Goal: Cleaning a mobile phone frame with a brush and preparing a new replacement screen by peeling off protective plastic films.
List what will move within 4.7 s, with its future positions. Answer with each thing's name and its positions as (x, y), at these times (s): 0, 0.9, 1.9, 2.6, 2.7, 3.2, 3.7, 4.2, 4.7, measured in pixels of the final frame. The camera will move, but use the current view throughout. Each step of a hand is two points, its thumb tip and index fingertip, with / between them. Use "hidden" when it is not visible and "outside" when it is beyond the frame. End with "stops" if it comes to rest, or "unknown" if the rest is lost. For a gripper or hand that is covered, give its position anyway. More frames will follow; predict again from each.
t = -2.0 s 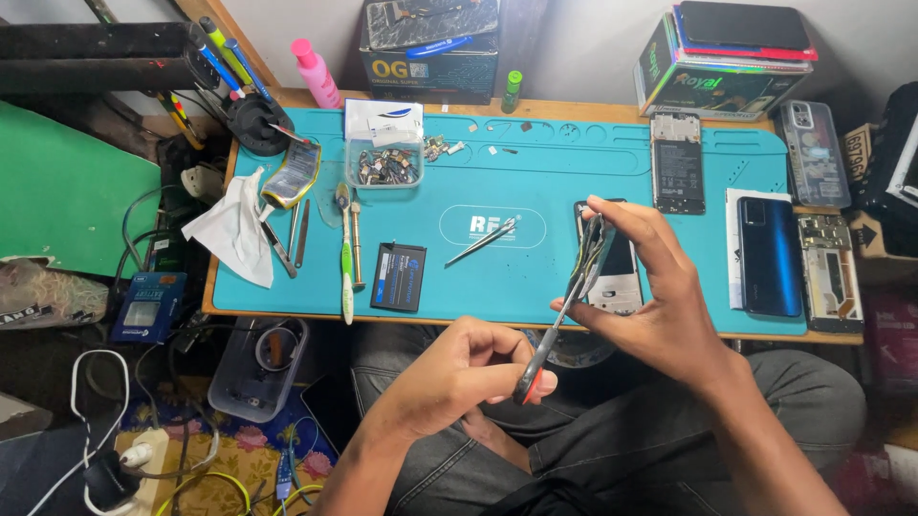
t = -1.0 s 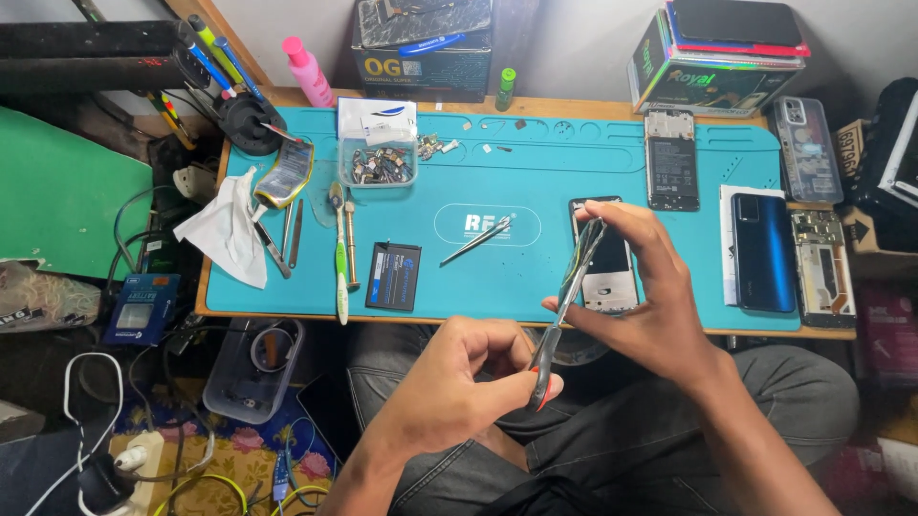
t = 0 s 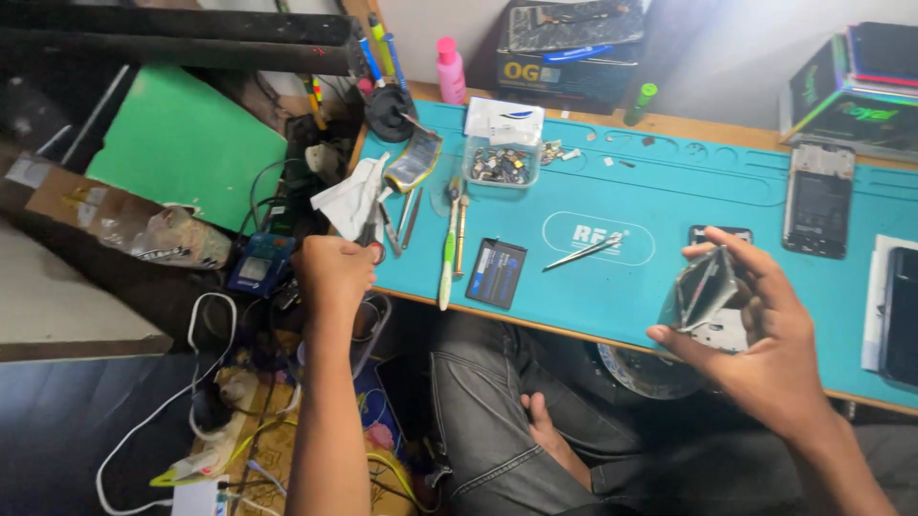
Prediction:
black bubble-wrap pouch: (706, 291) (698, 318) (693, 312) (707, 375) (709, 376) (691, 408) (678, 406) (864, 295) (821, 231)
replacement phone screen: hidden (662, 286) (582, 241) (616, 290) (602, 292) (602, 298) (611, 286) (561, 279) (592, 292)
left hand: (377, 252)/(372, 265) (641, 277)/(641, 285) (543, 235)/(543, 224) (594, 266)/(589, 266) (572, 289)/(577, 274) (597, 301)/(592, 261) (614, 277)/(606, 251) (537, 248)/(550, 244) (566, 282)/(582, 259)
right hand: (659, 344)/(707, 234) (656, 351)/(699, 244) (695, 366)/(740, 269) (735, 378)/(661, 364) (752, 373)/(670, 386) (731, 380)/(652, 383) (699, 346)/(623, 398) (914, 270)/(837, 253) (799, 214)/(862, 214)

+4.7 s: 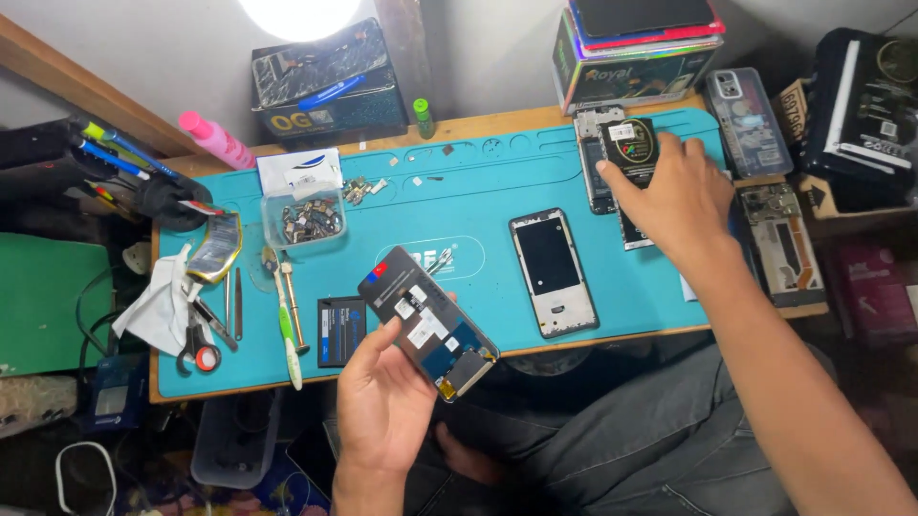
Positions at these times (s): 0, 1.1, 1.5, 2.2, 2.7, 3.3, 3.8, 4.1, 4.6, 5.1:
black bubble-wrap pouch: (634, 175) (620, 197) stops
replacement phone screen: (427, 322) (352, 392) (353, 438) (411, 391) (476, 327) (420, 320) (469, 331) (486, 330) (504, 310) (466, 320)
phone frame with exposed internals: (554, 272) (537, 251) (548, 281) (525, 293) (542, 283) (579, 256) (566, 263) (591, 269) (561, 289) (579, 289)
left hand: (389, 328)/(414, 289) (316, 405)/(360, 343) (303, 439)/(373, 380) (369, 394)/(417, 344) (485, 350)/(446, 288) (373, 327)/(409, 280) (461, 348)/(456, 296) (452, 348)/(470, 291) (510, 369)/(480, 269) (406, 318)/(452, 280)
right hand: (608, 167)/(661, 147) (525, 274)/(577, 238) (597, 273)/(527, 230) (557, 258)/(500, 252) (575, 269)/(524, 230) (618, 234)/(552, 212) (562, 273)/(565, 223) (604, 239)/(555, 221) (589, 250)/(555, 235) (622, 236)/(532, 246)

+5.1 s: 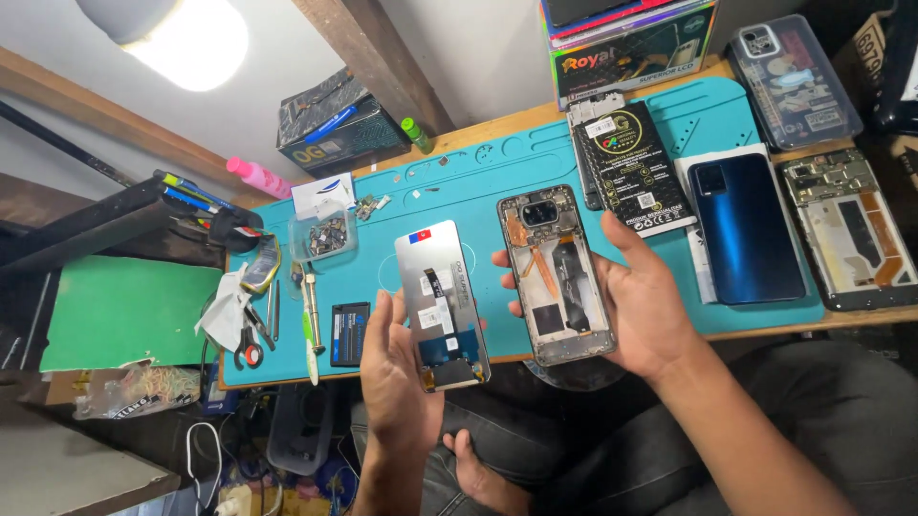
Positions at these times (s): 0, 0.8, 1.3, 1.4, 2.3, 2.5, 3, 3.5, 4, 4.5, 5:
replacement phone screen: (442, 305) (463, 294) (465, 244) (465, 244) (470, 282) (463, 293) (427, 312) (440, 307) (441, 313) (443, 303) (480, 309)
phone frame with exposed internals: (555, 274) (535, 310) (545, 317) (549, 313) (547, 296) (546, 299) (552, 255) (577, 258) (535, 270) (557, 256) (590, 239)
left hand: (381, 301)/(442, 269) (462, 296)/(441, 258) (531, 297)/(536, 285) (536, 301)/(547, 294) (445, 290)/(479, 266) (451, 307)/(464, 268) (392, 327)/(425, 286) (403, 333)/(436, 276) (409, 342)/(427, 278) (446, 344)/(423, 267) (512, 385)/(471, 302)
right hand: (608, 214)/(518, 233) (566, 247)/(500, 275) (558, 256)/(514, 299) (552, 258)/(508, 283) (574, 238)/(504, 263) (570, 241)/(506, 271) (586, 290)/(570, 209) (588, 241)/(540, 263) (532, 300)/(543, 218) (577, 261)/(570, 196) (614, 254)/(602, 171)

